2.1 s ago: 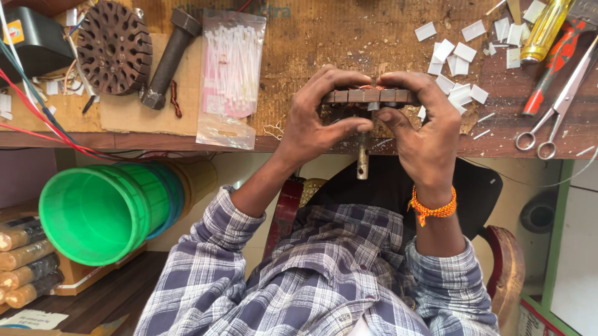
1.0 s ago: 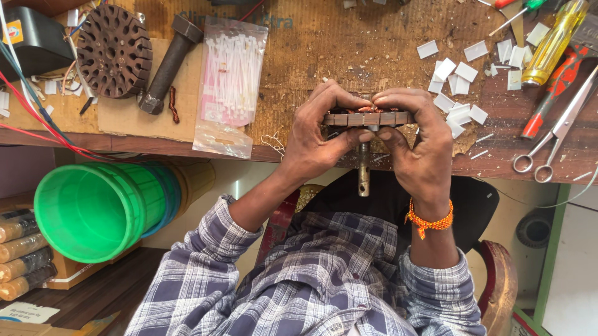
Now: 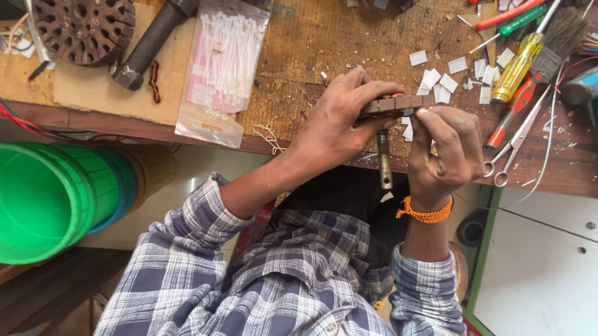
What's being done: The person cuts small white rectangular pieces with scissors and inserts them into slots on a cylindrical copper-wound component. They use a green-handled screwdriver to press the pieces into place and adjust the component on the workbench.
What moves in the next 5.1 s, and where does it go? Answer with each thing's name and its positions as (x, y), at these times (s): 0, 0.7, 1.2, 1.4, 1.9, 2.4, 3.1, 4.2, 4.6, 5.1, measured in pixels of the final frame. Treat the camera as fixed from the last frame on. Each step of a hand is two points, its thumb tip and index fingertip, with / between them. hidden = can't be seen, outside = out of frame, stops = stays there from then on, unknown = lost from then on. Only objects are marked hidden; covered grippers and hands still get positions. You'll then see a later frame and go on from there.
copper-wound stator with shaft: (396, 105) (401, 97) (368, 131) (356, 141) (367, 147) (365, 151) (363, 151) (397, 118) (405, 127) (387, 115)
left hand: (391, 123)/(400, 87) (394, 114)/(402, 80) (357, 146)/(382, 113) (347, 158)/(363, 114) (360, 158)/(358, 126) (355, 163)/(361, 141) (353, 168)/(361, 145) (373, 130)/(389, 97) (383, 137)/(400, 111) (372, 134)/(380, 100)
right hand: (414, 113)/(425, 111) (418, 107)/(420, 99) (377, 139)/(409, 116) (364, 148)/(377, 118) (365, 152)/(379, 135) (361, 162)/(380, 150) (369, 163)/(381, 160) (403, 128)/(407, 127) (404, 140)/(410, 143) (413, 139)/(427, 101)

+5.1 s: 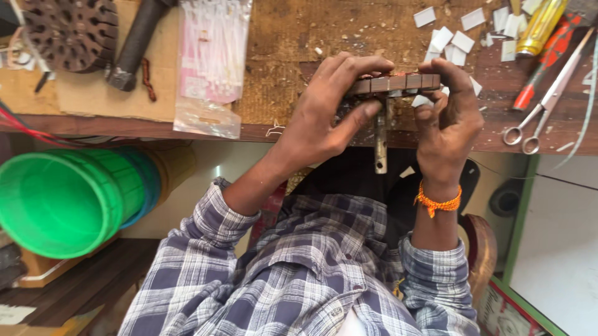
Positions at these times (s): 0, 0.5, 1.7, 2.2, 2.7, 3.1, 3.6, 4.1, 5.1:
copper-wound stator with shaft: (392, 85) (375, 87) (383, 90) (391, 74) (399, 87) (389, 89) (393, 103) (405, 107) (400, 128)
left hand: (377, 108)/(382, 68) (363, 100)/(367, 74) (371, 106)/(375, 79) (393, 94)/(387, 57) (394, 105)/(392, 66) (393, 111)/(382, 75) (391, 126)/(391, 83) (393, 127)/(391, 92) (389, 157)/(401, 122)
right hand: (422, 109)/(439, 63) (395, 97)/(402, 75) (408, 94)/(416, 67) (411, 87)/(422, 58) (418, 97)/(434, 70) (399, 101)/(420, 71) (418, 105)/(450, 68) (423, 103)/(437, 87) (411, 128)/(433, 129)

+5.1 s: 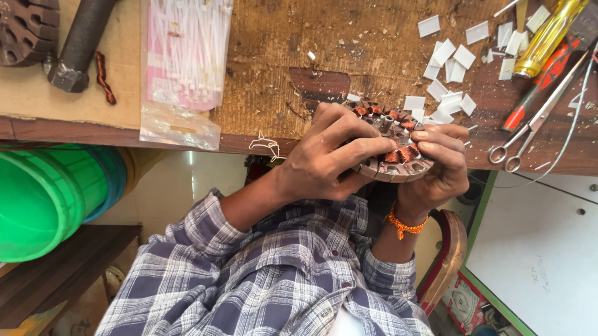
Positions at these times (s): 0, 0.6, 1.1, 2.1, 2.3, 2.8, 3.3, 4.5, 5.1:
copper-wound stator with shaft: (391, 142) (383, 116) (376, 79) (359, 93) (378, 91) (382, 100) (384, 100) (395, 119) (391, 120)
green-handled screwdriver: outside outside outside outside outside (512, 148) (588, 223) (544, 200) (535, 190)
left hand: (378, 171)/(395, 142) (366, 134)/(392, 103) (346, 85)/(370, 9) (359, 102)/(357, 73) (376, 103)/(375, 75) (371, 122)/(389, 55) (381, 119)/(382, 78) (393, 134)/(389, 110) (392, 135)/(391, 109)
right hand: (401, 140)/(422, 143) (423, 141)/(420, 139) (380, 131)/(425, 98) outside outside (534, 108)/(536, 80) (558, 216)/outside (478, 172)/(546, 141) (463, 156)/(528, 130)

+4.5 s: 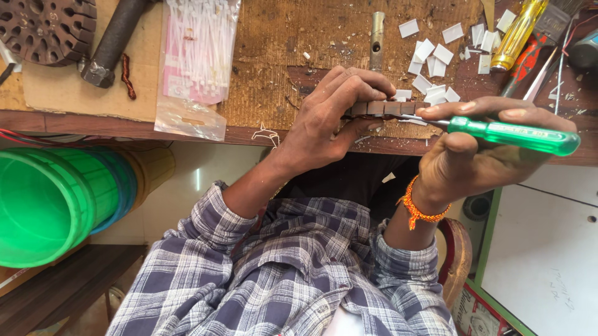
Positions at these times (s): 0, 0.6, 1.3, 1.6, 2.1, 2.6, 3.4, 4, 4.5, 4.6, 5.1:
copper-wound stator with shaft: (383, 109) (380, 110) (376, 115) (370, 117) (364, 111) (367, 103) (372, 101) (373, 96) (363, 85) (362, 85) (360, 75)
green-handled screwdriver: (500, 133) (484, 117) (505, 147) (497, 158) (485, 137) (435, 178) (453, 175) (483, 146) (449, 144) (444, 150) (431, 150)
left hand: (383, 125)/(376, 100) (383, 126)/(379, 99) (365, 129)/(361, 107) (359, 132)/(356, 108) (360, 132)/(369, 92) (359, 125)/(371, 76) (361, 117)/(374, 85) (360, 113)/(369, 80) (358, 103)/(385, 51) (357, 100)/(385, 52) (355, 87)/(375, 40)
right hand: (458, 143)/(519, 116) (441, 127)/(497, 102) (477, 154)/(565, 121) (466, 162)/(536, 126) (434, 131)/(478, 108) (402, 155)/(433, 157) (422, 153)/(444, 144) (420, 136)/(439, 120) (392, 123)/(420, 116) (386, 124)/(416, 120) (387, 115)/(412, 122)

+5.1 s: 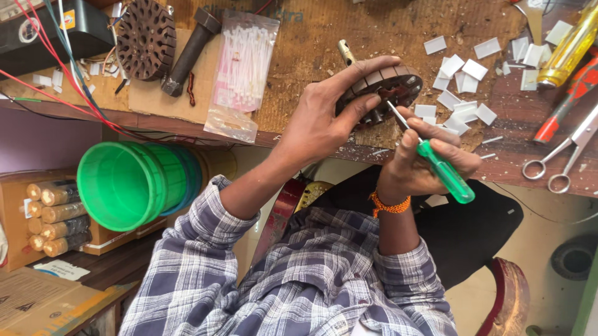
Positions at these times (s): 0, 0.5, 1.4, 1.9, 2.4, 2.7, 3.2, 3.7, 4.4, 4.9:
copper-wound stator with shaft: (381, 91) (389, 94) (386, 129) (391, 138) (390, 108) (390, 126) (396, 158) (389, 152) (396, 106) (400, 113)
green-handled screwdriver: (441, 166) (443, 162) (490, 253) (485, 286) outside outside (517, 31) stops
small white insulation piece: hidden hidden hidden hidden hidden hidden (416, 154) (402, 148) (544, 147) (435, 144)
left hand: (377, 102)/(395, 58) (385, 111)/(405, 66) (391, 146)/(420, 117) (400, 153)/(426, 123) (390, 130)/(407, 85) (395, 144)/(380, 73) (390, 173)/(380, 90) (383, 173)/(386, 90) (389, 128)/(398, 77) (394, 130)/(402, 73)
right hand: (410, 131)/(441, 140) (413, 125)/(443, 138) (450, 209)/(495, 217) (468, 235)/(505, 254) outside outside (439, 158)/(424, 136) (420, 148)/(416, 138) (553, 154)/(558, 145) (444, 144)/(458, 140)

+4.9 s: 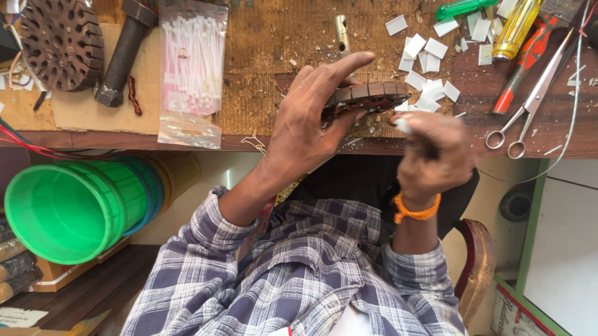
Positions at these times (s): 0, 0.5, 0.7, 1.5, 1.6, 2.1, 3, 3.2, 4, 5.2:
copper-wound stator with shaft: (366, 98) (375, 106) (374, 94) (370, 96) (377, 98) (384, 98) (392, 101) (395, 103) (390, 113) (411, 111)
small white insulation piece: (403, 125) (387, 129) (376, 125) (368, 133) (391, 142) (402, 112) (405, 114) (406, 116) (396, 124) hidden
left hand: (361, 115)/(366, 57) (370, 118)/(380, 63) (366, 112)/(376, 61) (362, 106)/(378, 81) (369, 110)/(383, 85) (381, 110)/(392, 82) (387, 115)/(397, 82) (387, 117)/(401, 82) (389, 140)/(403, 94) (389, 125)/(385, 111)
right hand: (412, 125)/(424, 119) (388, 125)/(400, 126) (382, 124)/(392, 124) (371, 130)/(387, 127) (391, 136)/(405, 132) (408, 110)/(409, 110) (415, 111)/(421, 113) (418, 118)/(412, 116) (407, 123)/(409, 123) (420, 126)/(417, 122)

